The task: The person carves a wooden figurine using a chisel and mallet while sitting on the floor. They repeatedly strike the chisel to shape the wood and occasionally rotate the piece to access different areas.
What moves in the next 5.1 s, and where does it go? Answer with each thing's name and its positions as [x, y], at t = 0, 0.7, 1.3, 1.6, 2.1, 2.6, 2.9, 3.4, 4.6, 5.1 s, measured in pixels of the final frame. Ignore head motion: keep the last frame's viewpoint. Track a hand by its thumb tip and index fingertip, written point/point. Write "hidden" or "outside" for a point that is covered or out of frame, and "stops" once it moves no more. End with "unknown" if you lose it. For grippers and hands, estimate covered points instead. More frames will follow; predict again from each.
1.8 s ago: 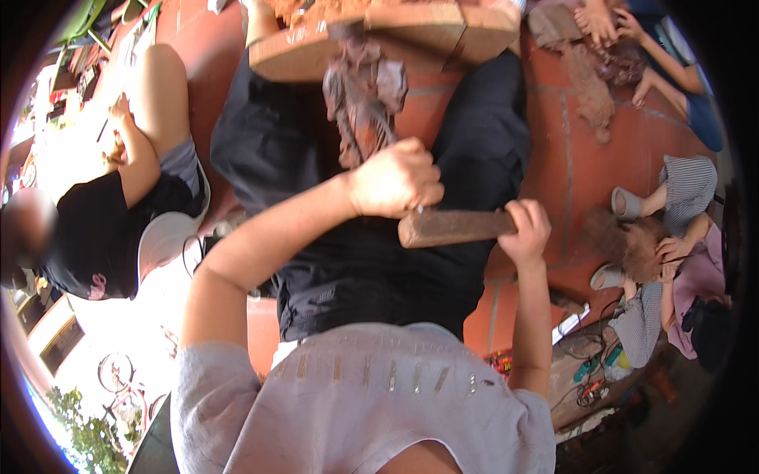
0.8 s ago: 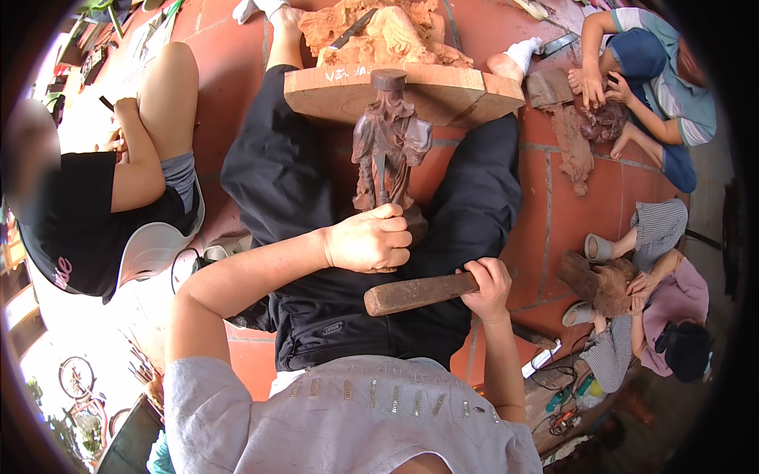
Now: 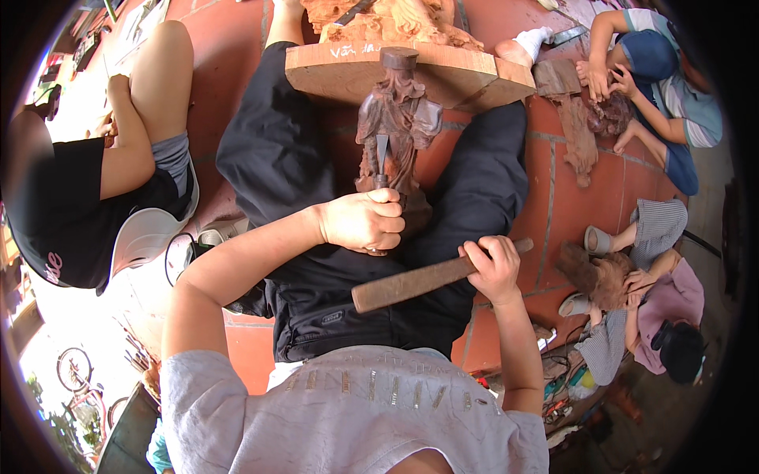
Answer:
wood-handled chisel: [381, 190] [390, 199] [387, 194] [387, 191] [398, 196] [398, 192] [365, 204] [306, 187] [350, 222] [446, 213]
wooden mallet: [436, 275] [436, 278] [442, 282] [441, 264] [441, 275] [449, 264] [446, 273] [512, 254] [540, 279] [542, 270]
left hand: [381, 247]/[378, 240] [396, 255]/[393, 247] [394, 252]/[389, 240] [393, 246]/[392, 238] [405, 249]/[402, 241] [406, 248]/[405, 238] [407, 250]/[400, 249] [363, 204]/[394, 146] [404, 244]/[427, 211] [502, 242]/[485, 214]
right hand: [470, 248]/[468, 243] [461, 259]/[472, 255] [466, 253]/[473, 248] [470, 251]/[477, 246] [464, 254]/[476, 252] [474, 250]/[481, 245] [469, 256]/[481, 252] [484, 255]/[502, 245] [563, 273]/[567, 275] [513, 254]/[532, 250]

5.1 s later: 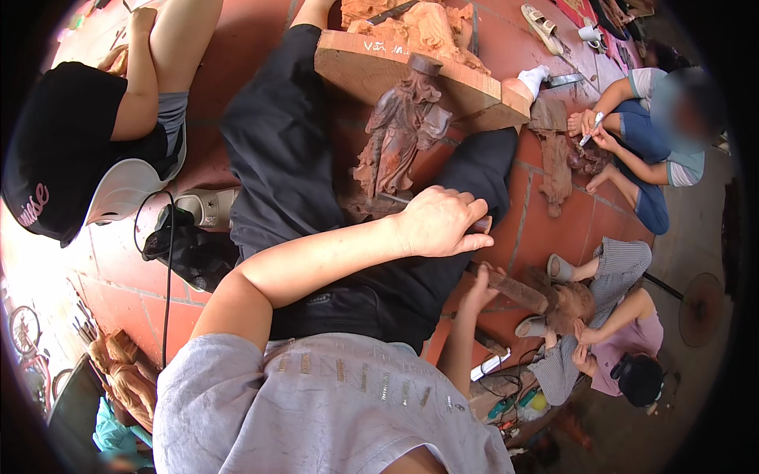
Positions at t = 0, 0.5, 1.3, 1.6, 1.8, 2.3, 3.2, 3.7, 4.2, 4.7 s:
wood-handled chisel: [436, 211] [442, 181] [430, 172] [432, 172] [428, 172] [432, 182] [431, 165] [430, 174] [430, 163] [434, 182]
wooden mallet: [508, 286] [499, 251] [487, 234] [493, 232] [487, 229] [494, 238] [484, 227] [504, 238] [486, 227] [490, 237]
left hand: [485, 244]/[472, 217] [501, 208]/[472, 194] [481, 176]/[466, 187] [481, 174]/[466, 183] [477, 177]/[462, 185] [480, 203]/[457, 202] [477, 169]/[464, 174] [479, 187]/[464, 190] [479, 166]/[465, 171] [486, 192]/[472, 193]
right hand: [482, 267]/[499, 266] [470, 266]/[484, 254] [461, 254]/[477, 247] [464, 253]/[479, 245] [458, 253]/[473, 242] [456, 258]/[471, 248] [456, 252]/[471, 241] [462, 256]/[478, 247] [457, 254]/[473, 242] [453, 258]/[469, 249]

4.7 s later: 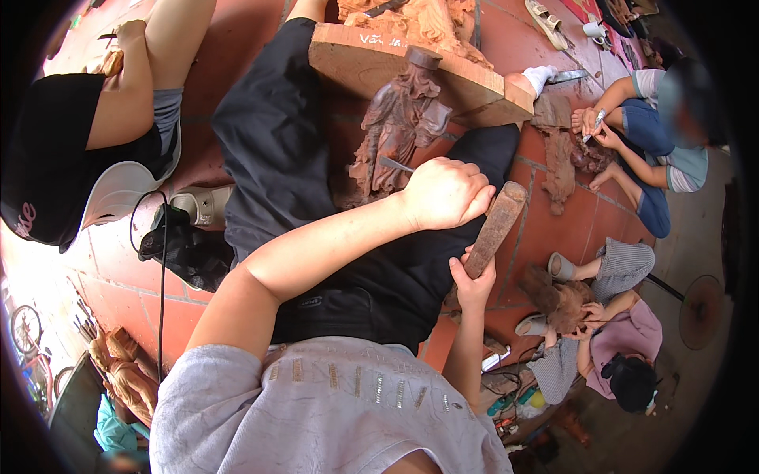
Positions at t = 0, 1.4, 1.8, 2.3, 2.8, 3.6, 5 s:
wood-handled chisel: [433, 181] [413, 139] [302, 149] [335, 176] [336, 179] [352, 164] [404, 210]
wooden mallet: [491, 237] [483, 235] [462, 225] [458, 225] [456, 224] [422, 217] [464, 274]
left hand: [487, 192]/[473, 193] [415, 103]/[431, 151] [310, 149]/[292, 127] [349, 179]/[332, 168] [352, 181]/[335, 170] [355, 175]/[336, 165] [425, 251]/[421, 243]
right hand: [452, 258]/[470, 249] [450, 260]/[463, 248] [442, 256]/[457, 246] [439, 256]/[455, 249] [439, 256]/[454, 248] [453, 207]/[446, 193] [466, 267]/[483, 254]

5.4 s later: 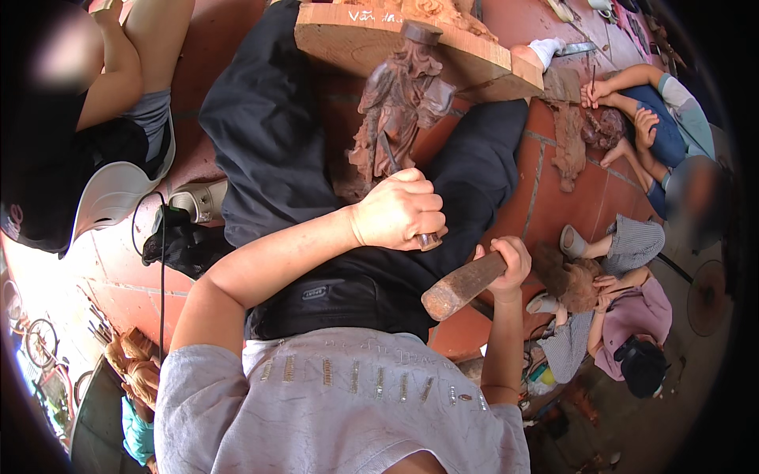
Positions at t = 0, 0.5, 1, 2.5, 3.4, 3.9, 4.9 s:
wood-handled chisel: [406, 193] [405, 194] [399, 189] [417, 203] [431, 160] [418, 193] [427, 169]
wooden mallet: [472, 280] [470, 274] [454, 258] [480, 263] [530, 237] [493, 234] [521, 246]
left hand: [436, 235]/[425, 228] [441, 234]/[422, 230] [434, 233]/[413, 227] [447, 237]/[449, 223] [475, 184]/[467, 177] [457, 226]/[455, 205] [468, 202]/[464, 190]
right hand: [478, 245]/[496, 241] [474, 245]/[492, 239] [476, 234]/[488, 226] [471, 245]/[493, 234] [474, 238]/[495, 226] [463, 245]/[479, 230] [470, 243]/[487, 233]

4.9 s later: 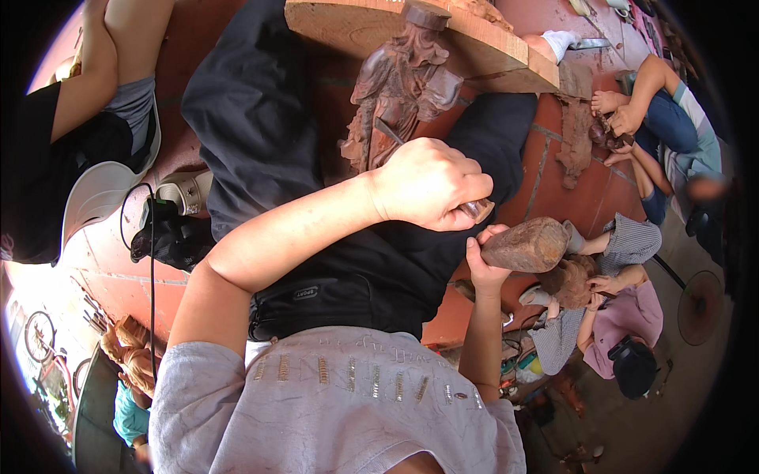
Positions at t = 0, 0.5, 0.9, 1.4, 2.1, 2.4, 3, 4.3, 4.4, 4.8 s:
wood-handled chisel: [427, 166] [423, 167] [425, 171] [426, 169] [322, 175] [312, 167] [309, 168] [334, 188] [337, 186] [418, 200]
wooden mallet: [519, 246] [497, 226] [495, 231] [502, 233] [474, 205] [573, 192] [489, 191] [471, 189] [473, 186] [478, 204]
left hand: [469, 203]/[465, 191] [463, 205]/[455, 194] [460, 212]/[462, 197] [457, 196]/[453, 186] [385, 196]/[380, 174] [377, 192]/[368, 171] [380, 194]/[372, 171] [395, 211]/[388, 190] [402, 210]/[398, 192] [453, 245]/[446, 234]
right hand: [468, 240]/[485, 230] [464, 237]/[480, 228] [460, 241]/[476, 233] [460, 237]/[477, 225] [470, 201]/[488, 199] [577, 183]/[572, 182] [491, 185]/[482, 168] [469, 184]/[462, 168] [471, 183]/[463, 167] [480, 197]/[473, 178]

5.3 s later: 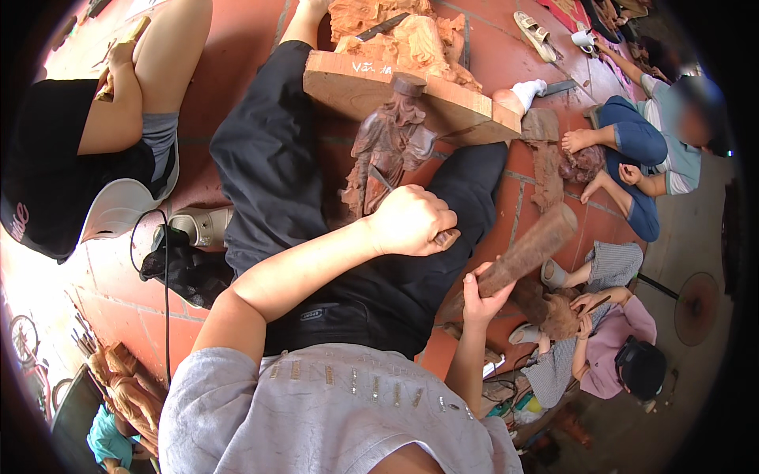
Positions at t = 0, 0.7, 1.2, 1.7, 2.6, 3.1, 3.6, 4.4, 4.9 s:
wood-handled chisel: [406, 204] [382, 222] [415, 212] [410, 206] [294, 178] [334, 231] [336, 227] [325, 211] [327, 211]
wooden mallet: [517, 261] [452, 266] [486, 269] [495, 270] [442, 251] [440, 249] [439, 247] [399, 248] [370, 283]
left hand: [450, 234]/[433, 229] [428, 237]/[407, 234] [456, 238]/[445, 233] [454, 227]/[441, 225] [308, 191]/[284, 162] [350, 229]/[335, 226] [351, 226]/[337, 224] [339, 218]/[322, 209] [341, 214]/[323, 207]
right hand: [468, 275]/[496, 263] [438, 278]/[457, 267] [448, 281]/[465, 276] [450, 278]/[469, 267] [431, 277]/[446, 262] [431, 277]/[446, 262] [431, 276]/[446, 261] [416, 272]/[429, 253] [403, 278]/[390, 256]

